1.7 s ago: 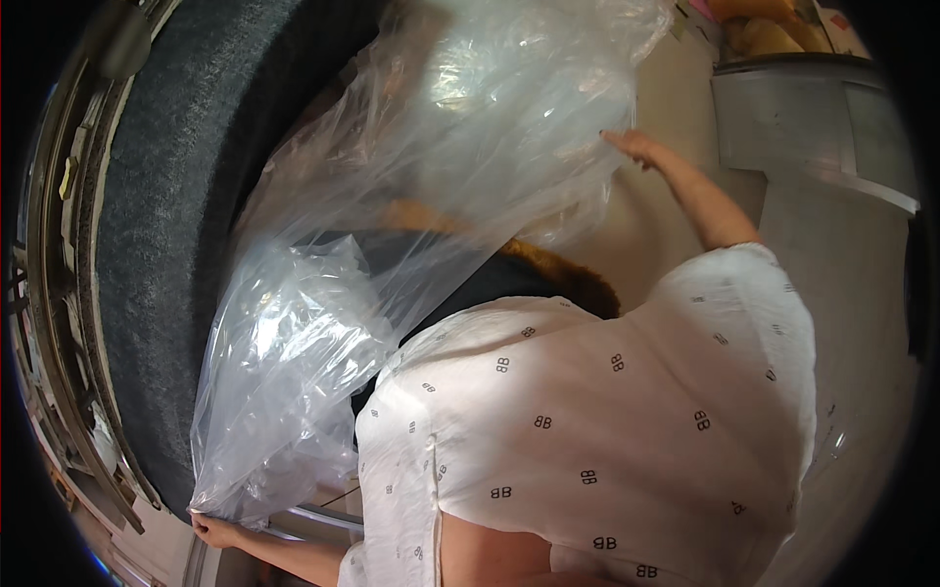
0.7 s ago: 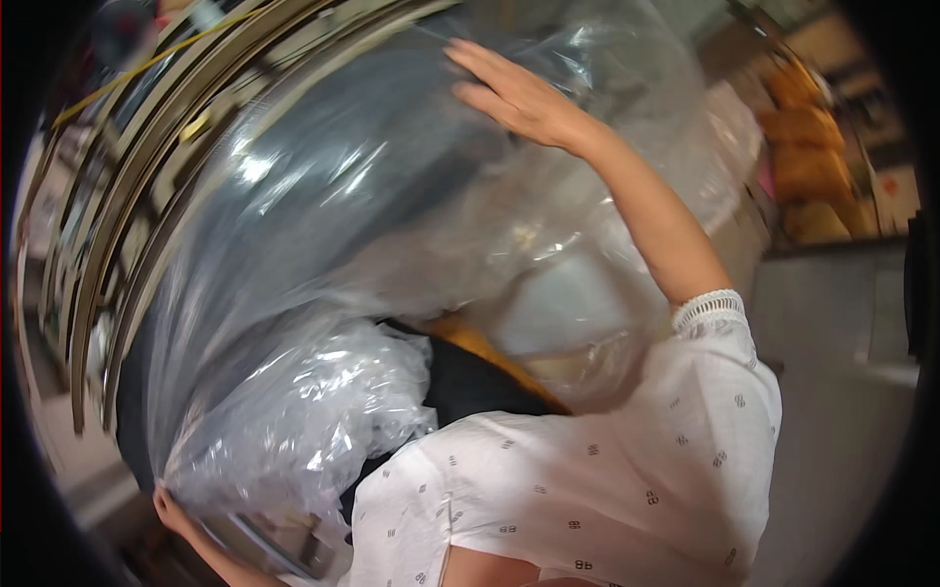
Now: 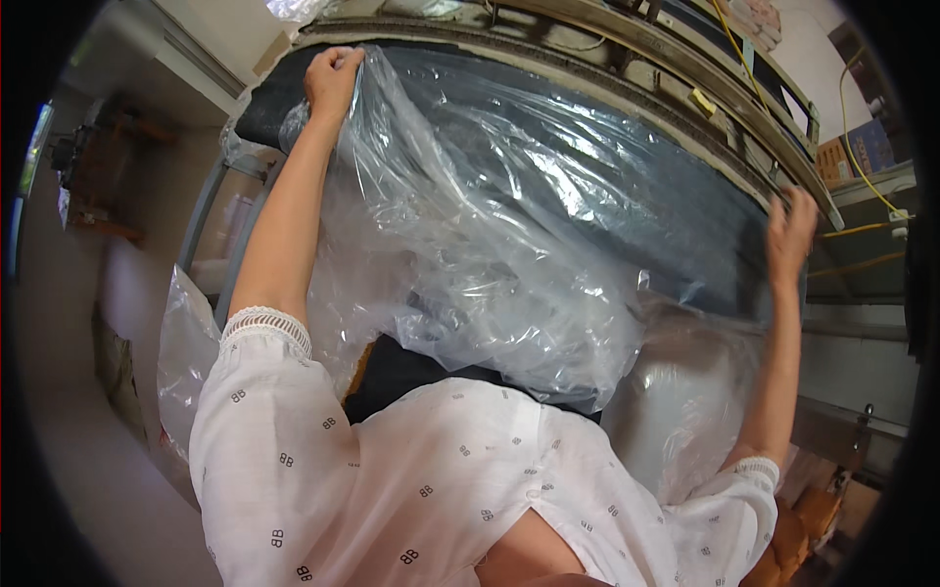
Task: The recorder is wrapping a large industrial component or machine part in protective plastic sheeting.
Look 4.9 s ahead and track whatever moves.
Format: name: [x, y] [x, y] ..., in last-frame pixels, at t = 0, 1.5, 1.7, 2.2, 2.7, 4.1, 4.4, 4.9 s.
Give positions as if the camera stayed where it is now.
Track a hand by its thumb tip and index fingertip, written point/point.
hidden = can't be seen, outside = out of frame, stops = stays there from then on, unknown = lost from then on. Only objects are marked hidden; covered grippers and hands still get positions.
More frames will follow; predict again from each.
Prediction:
large clear plastic sheet: [507, 235] [609, 276] [654, 268] [625, 268] [611, 270] [576, 216] [578, 213] [590, 215]
left hand: [361, 53]/[348, 54] [329, 44]/[318, 46] [322, 52]/[316, 54] [304, 79]/[300, 81] [206, 101]/[204, 99] [318, 22]/[317, 26] [307, 26]/[297, 34] [305, 25]/[306, 29]
right hand: [780, 203]/[787, 193] [783, 350]/[776, 337] [822, 354]/[815, 351] [775, 282]/[787, 270] [763, 269]/[774, 258] [796, 215]/[797, 219] [797, 218]/[805, 230] [811, 224]/[808, 228]

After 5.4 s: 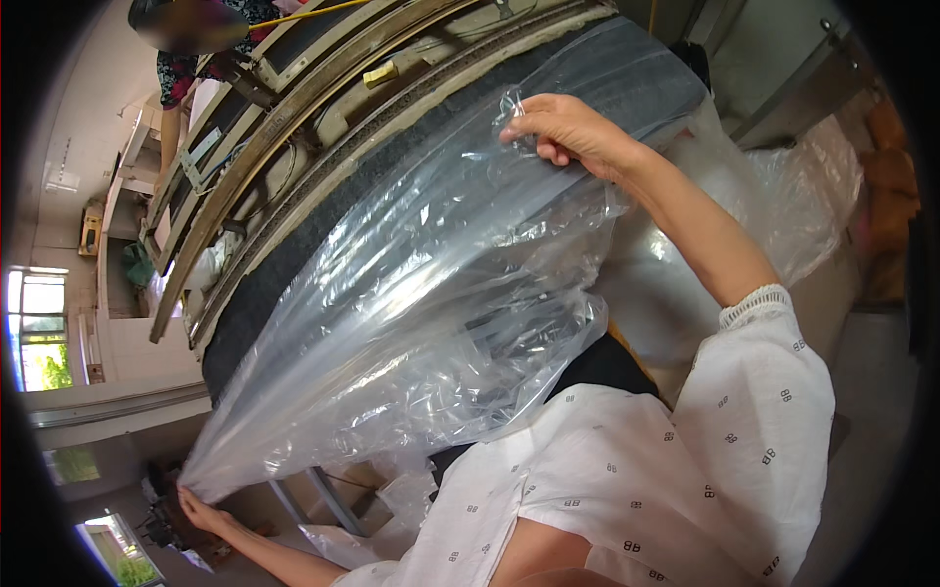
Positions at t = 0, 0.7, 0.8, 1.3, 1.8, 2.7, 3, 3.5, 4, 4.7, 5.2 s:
large clear plastic sheet: [433, 308] [515, 280] [535, 267] [554, 250] [564, 252] [582, 247] [571, 237] [513, 293] [533, 264] [443, 269] [430, 332]
left hand: [181, 487]/[180, 482] [411, 181]/[405, 161] [531, 134]/[523, 111] [549, 146]/[555, 160] [542, 150]/[540, 166] [583, 159]/[581, 141] [556, 151]/[555, 141] [329, 224]/[314, 199] [208, 413]/[200, 414] [201, 400]/[206, 404] [191, 373]/[193, 379]
right hand: [525, 115]/[522, 117] [557, 168]/[535, 124] [565, 183]/[543, 134] [610, 192]/[555, 133] [630, 194]/[575, 163] [641, 209]/[587, 170] [629, 123]/[621, 116] [578, 207]/[582, 195] [758, 55]/[757, 44] [638, 36]/[627, 26] [537, 333]/[529, 332]

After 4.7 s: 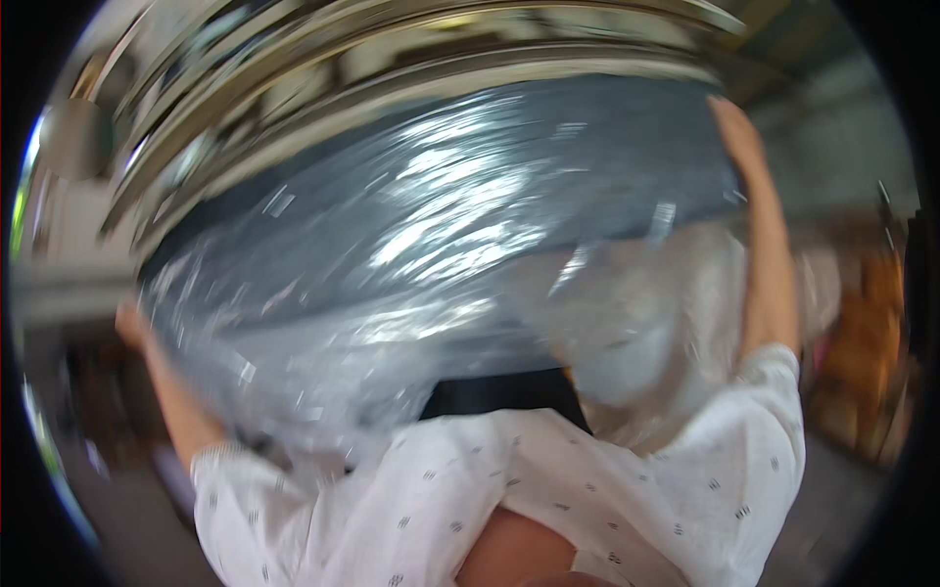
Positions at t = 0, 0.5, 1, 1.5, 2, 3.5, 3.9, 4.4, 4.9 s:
large clear plastic sheet: [426, 257] [381, 300] [344, 346] [381, 314] [473, 244] [450, 291] [452, 294] [455, 290] [446, 288]
left hand: [131, 303]/[136, 307] [128, 272]/[128, 279] [133, 276]/[134, 275] [131, 277]/[134, 279] [131, 272]/[133, 273] [121, 279]/[123, 281] [123, 280]/[124, 283] [123, 284]/[123, 284] [108, 349]/[107, 340]
right hand: [716, 111]/[709, 95] [509, 374]/[497, 364] [583, 469]/[552, 417] [443, 372]/[429, 350] [688, 325]/[671, 307] [675, 257]/[684, 251] [668, 288]/[666, 286] [689, 222]/[688, 222] [625, 126]/[631, 122]

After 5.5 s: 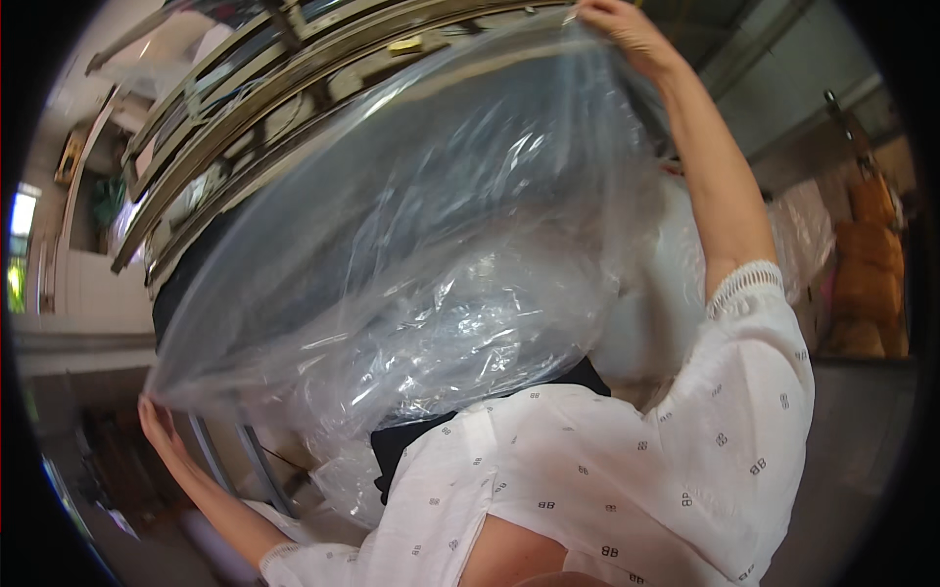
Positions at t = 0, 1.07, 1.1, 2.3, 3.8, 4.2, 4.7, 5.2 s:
large clear plastic sheet: [426, 257] [381, 252] [380, 252] [316, 300] [453, 264] [426, 288] [412, 295] [424, 288]
left hand: [144, 398]/[145, 389] [156, 265]/[158, 270] [155, 267]/[156, 272] [134, 369]/[136, 365] [399, 172]/[396, 178] [251, 247]/[247, 250] [240, 208]/[234, 209] [237, 210]/[234, 209]
right hand: [587, 17]/[585, 13] [606, 29]/[620, 26] [607, 29]/[623, 26] [632, 74]/[640, 62] [592, 85]/[597, 63] [536, 138]/[534, 112] [558, 305]/[557, 290] [573, 257]/[567, 269]

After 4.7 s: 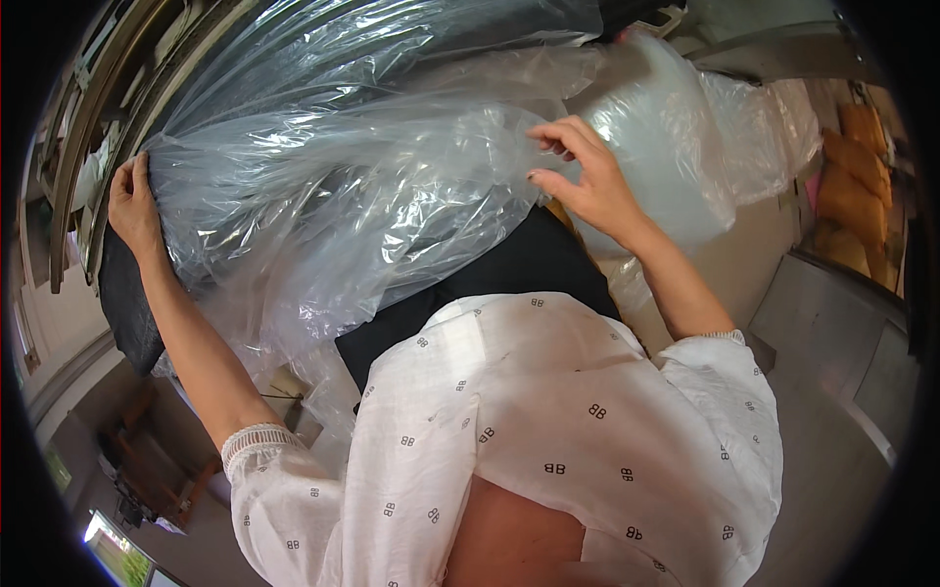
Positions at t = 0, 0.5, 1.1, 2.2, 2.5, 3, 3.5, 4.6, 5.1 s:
large clear plastic sheet: [360, 183] [365, 172] [365, 165] [352, 100] [387, 109] [295, 104] [302, 115] [280, 115] [331, 176]
left hand: [141, 154]/[139, 157] [139, 157]/[138, 158] [141, 157]/[140, 158] [133, 203]/[129, 209] [187, 309]/[174, 312] [92, 367]/[90, 353] [113, 165]/[115, 162] [97, 241]/[102, 237] [345, 34]/outside
right hand: [543, 171]/[541, 153] [562, 108]/[554, 124] [550, 84]/[559, 69] outside outside unknown

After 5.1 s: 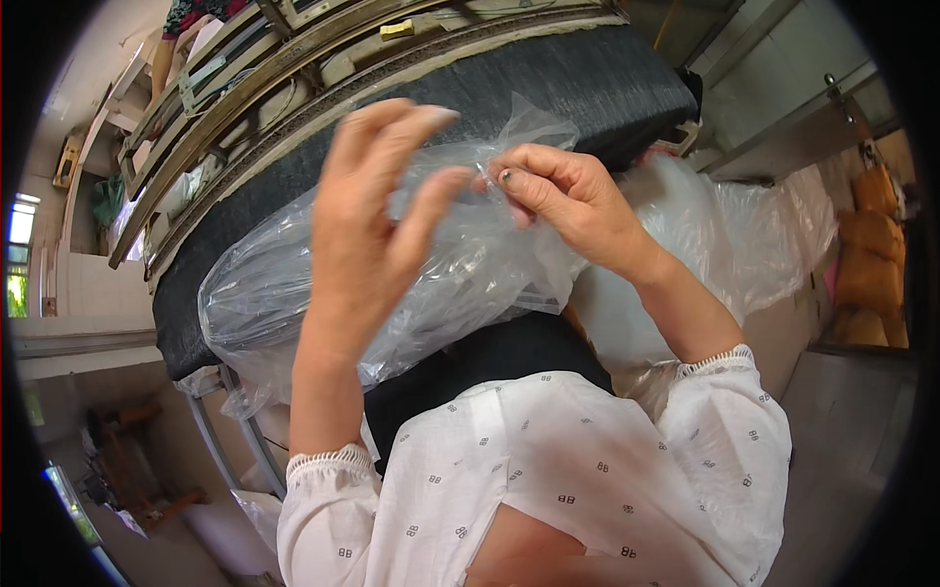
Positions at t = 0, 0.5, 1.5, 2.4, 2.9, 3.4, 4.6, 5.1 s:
large clear plastic sheet: [411, 264] [417, 274] [488, 209] [396, 257] [420, 270] [302, 294] [419, 215] [486, 257]
left hand: [433, 181]/[424, 138] [461, 290]/[474, 272] [174, 357]/[172, 356] [145, 326]/[144, 330] [148, 304]/[151, 304] [148, 298]/[150, 301] [151, 289]/[153, 290] [169, 273]/[170, 275]
right hand: [514, 181]/[491, 191] [498, 270]/[471, 245] [657, 68]/[667, 54] [642, 36]/[641, 33] [528, 394]/[531, 395] [489, 209]/[449, 201] [513, 356]/[550, 309] [844, 210]/[842, 197]

